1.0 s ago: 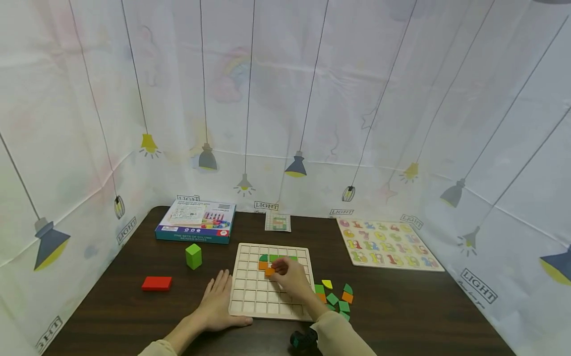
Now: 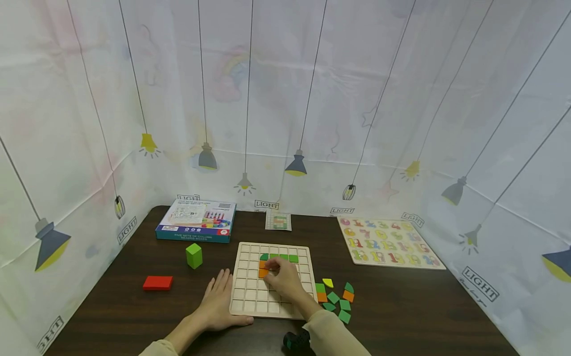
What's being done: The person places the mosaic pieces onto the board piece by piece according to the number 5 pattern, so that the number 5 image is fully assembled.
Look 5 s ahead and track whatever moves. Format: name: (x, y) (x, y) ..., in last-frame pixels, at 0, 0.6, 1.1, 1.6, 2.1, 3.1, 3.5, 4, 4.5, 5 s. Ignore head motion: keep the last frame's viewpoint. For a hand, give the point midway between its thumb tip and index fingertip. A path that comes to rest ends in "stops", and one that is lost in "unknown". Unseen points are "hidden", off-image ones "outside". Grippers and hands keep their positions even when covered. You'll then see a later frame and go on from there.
orange square tile: (348, 297) (348, 297) (348, 297) (348, 297) (348, 297) (348, 297) (348, 295) (341, 284) (321, 273) (297, 270)
right hand: (276, 268) (280, 265) (299, 263) (328, 269) (351, 278) (362, 290) (357, 291) (351, 279) (331, 269) (308, 265)

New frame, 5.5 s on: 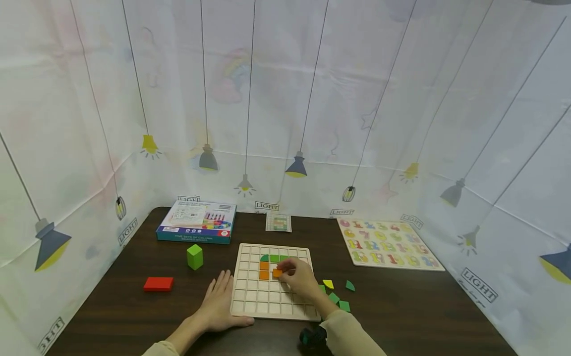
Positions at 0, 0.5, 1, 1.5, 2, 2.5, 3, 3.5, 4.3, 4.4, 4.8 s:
orange square tile: (322, 298) (322, 298) (322, 298) (322, 298) (322, 298) (322, 298) (321, 298) (322, 295) (315, 279) (311, 277) (298, 271)
right hand: (289, 268) (286, 269) (286, 269) (298, 264) (324, 275) (334, 286) (330, 291) (330, 290) (324, 273) (320, 271) (308, 265)

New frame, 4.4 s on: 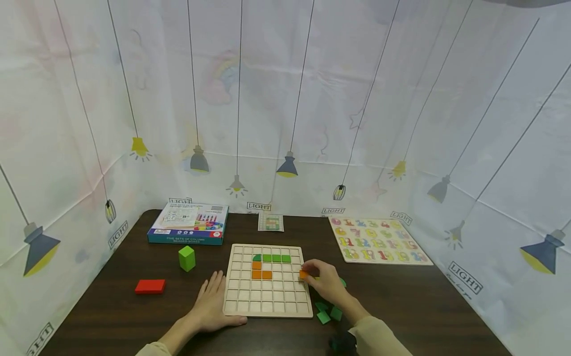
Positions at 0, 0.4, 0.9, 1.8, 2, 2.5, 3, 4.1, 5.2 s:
orange square tile: (303, 275) (290, 269) (276, 275) stops
right hand: (312, 269) (300, 263) (286, 268) (286, 269) (287, 269) (293, 266) (318, 266) (327, 269) (327, 272)

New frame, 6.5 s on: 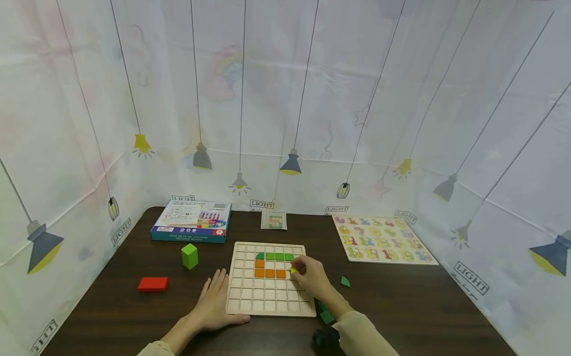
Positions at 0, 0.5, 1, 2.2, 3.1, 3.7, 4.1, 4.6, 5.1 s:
green square tile: (331, 291) (331, 291) (331, 291) (331, 291) (331, 290) (332, 289) (328, 284) (306, 280) (293, 282)
right hand: (301, 266) (297, 268) (297, 268) (329, 270) (340, 285) (341, 285) (338, 279) (317, 274) (303, 276)

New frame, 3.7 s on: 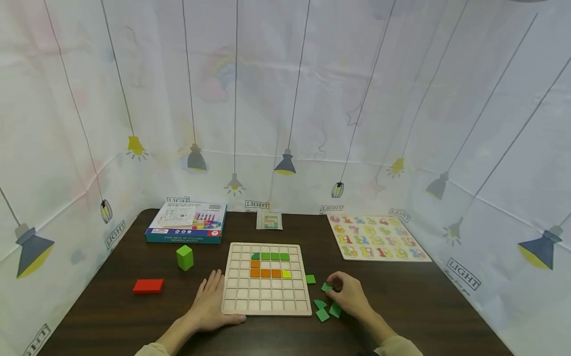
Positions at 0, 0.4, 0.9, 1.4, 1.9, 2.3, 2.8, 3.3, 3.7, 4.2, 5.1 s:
green square tile: (327, 288) (323, 282) (301, 279) (288, 282) stops
right hand: (336, 284) (333, 278) (312, 273) (299, 275) (298, 276) (299, 276) (310, 274) (332, 279) (343, 287) stops

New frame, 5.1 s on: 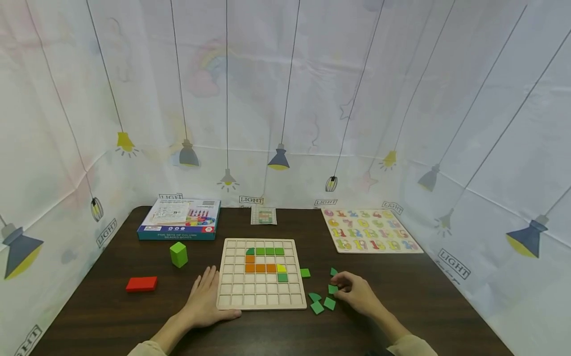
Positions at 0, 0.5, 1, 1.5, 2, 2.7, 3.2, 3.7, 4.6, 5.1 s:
green square tile: (333, 289) (328, 284) (300, 283) (284, 287) stops
right hand: (340, 283) (336, 278) (310, 276) (294, 280) (294, 281) (293, 281) (312, 268) (343, 259) (341, 266) (335, 270)

